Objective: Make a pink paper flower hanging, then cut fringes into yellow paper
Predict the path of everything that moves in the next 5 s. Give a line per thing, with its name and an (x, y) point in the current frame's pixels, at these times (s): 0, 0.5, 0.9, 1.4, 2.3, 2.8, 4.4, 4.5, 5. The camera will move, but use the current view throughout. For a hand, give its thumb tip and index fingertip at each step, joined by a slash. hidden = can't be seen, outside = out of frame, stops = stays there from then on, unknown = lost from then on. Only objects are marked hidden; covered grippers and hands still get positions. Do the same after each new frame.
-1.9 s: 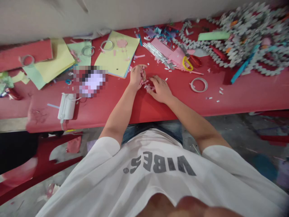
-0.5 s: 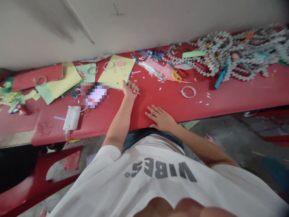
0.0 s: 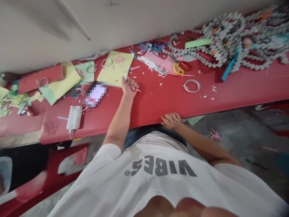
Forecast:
clump of pink and white paper scraps: (134, 88) (136, 88) (134, 86) hidden hidden hidden (133, 84) (132, 83) (138, 83)
left hand: (122, 75)/(127, 84) (129, 76)/(132, 83) (135, 79)/(134, 79) (137, 78)/(144, 77) (129, 77)/(137, 77) (135, 77)/(138, 76) (134, 75)/(133, 65) (133, 75)/(133, 65) (138, 75)/(139, 68)
right hand: (159, 123)/(161, 120) (169, 113)/(170, 117) (136, 80)/(133, 83) (133, 88)/(131, 83) (132, 84)/(128, 73) (133, 87)/(131, 76) (170, 71)/(169, 65) (170, 70)/(169, 65) (138, 81)/(139, 81)

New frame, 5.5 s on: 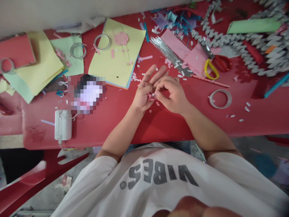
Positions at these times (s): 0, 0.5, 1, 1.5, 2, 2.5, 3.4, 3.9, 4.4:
clump of pink and white paper scraps: (152, 96) (151, 97) (147, 97) (148, 97) (147, 98) (145, 100) (148, 109) (148, 110) (150, 115)
left hand: (155, 88)/(157, 67) (152, 86)/(154, 65) (146, 78)/(144, 59) (151, 88)/(153, 61) (150, 91)/(148, 57) (150, 92)/(154, 61) (150, 97)/(148, 71) (150, 101)/(155, 67) (152, 107)/(159, 79)
right hand: (156, 92)/(159, 94) (155, 96)/(157, 96) (153, 98)/(154, 98) (150, 97)/(156, 97) (151, 98)/(153, 99) (149, 102)/(149, 98) (154, 102)/(155, 83) (157, 103)/(157, 84) (169, 97)/(172, 73)

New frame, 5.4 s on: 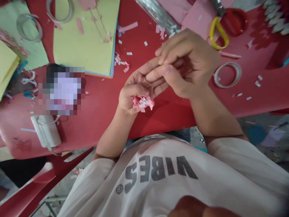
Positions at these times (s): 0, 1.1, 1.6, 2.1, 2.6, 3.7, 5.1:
clump of pink and white paper scraps: (143, 103) (126, 82) (116, 79) (115, 77) (119, 78) (130, 76) hidden
folded pink paper sheet: (200, 18) outside (150, 34) (149, 48) (148, 48) (162, 54) (178, 47)
left hand: (149, 95)/(165, 61) (122, 59)/(116, 38) (109, 63)/(96, 32) (113, 68)/(99, 46) (115, 62)/(105, 42) (126, 62)/(115, 53) (182, 57)/(168, 36)
right hand: (168, 64)/(162, 66) (231, 10)/(221, 20) (160, 58)/(157, 55) (151, 74)/(151, 69) (150, 69)/(150, 71) (195, 31)/(199, 38) (196, 41)/(212, 49)

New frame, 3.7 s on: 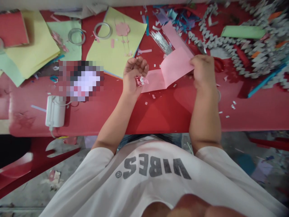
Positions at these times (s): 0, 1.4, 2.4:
clump of pink and white paper scraps: (141, 81) hidden (160, 79)
folded pink paper sheet: (166, 72) (179, 69) hidden
left hand: (141, 71)/(136, 63) (180, 76)/(172, 61) (134, 84)/(135, 86)
right hand: (189, 62)/(191, 66) (190, 68)/(199, 75) unknown

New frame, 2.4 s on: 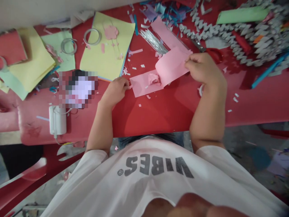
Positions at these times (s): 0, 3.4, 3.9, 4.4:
folded pink paper sheet: hidden (161, 73) (144, 88) (144, 88)
long pink paper strip: (168, 35) outside (165, 10) (191, 28)
left hand: (128, 87)/(129, 88) (140, 90)/(146, 74) (142, 74)/(150, 75) (150, 86)/(151, 94)

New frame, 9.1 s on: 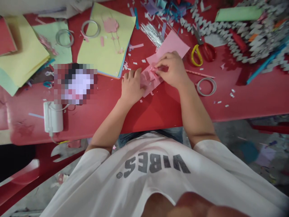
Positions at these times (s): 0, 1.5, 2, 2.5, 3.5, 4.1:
folded pink paper sheet: (165, 55) (168, 65) (160, 71) (150, 80) (175, 61) (233, 58)
left hand: (144, 88)/(141, 70) (153, 81)/(157, 74) (157, 80)/(155, 75) (136, 81)/(143, 73) (118, 68)/(120, 62) (115, 69)/(113, 62)
right hand: (153, 71)/(154, 69) (178, 57)/(181, 50) (166, 63)/(163, 67) (151, 82)/(147, 74) (180, 66)/(176, 56) (233, 70)/(240, 55)

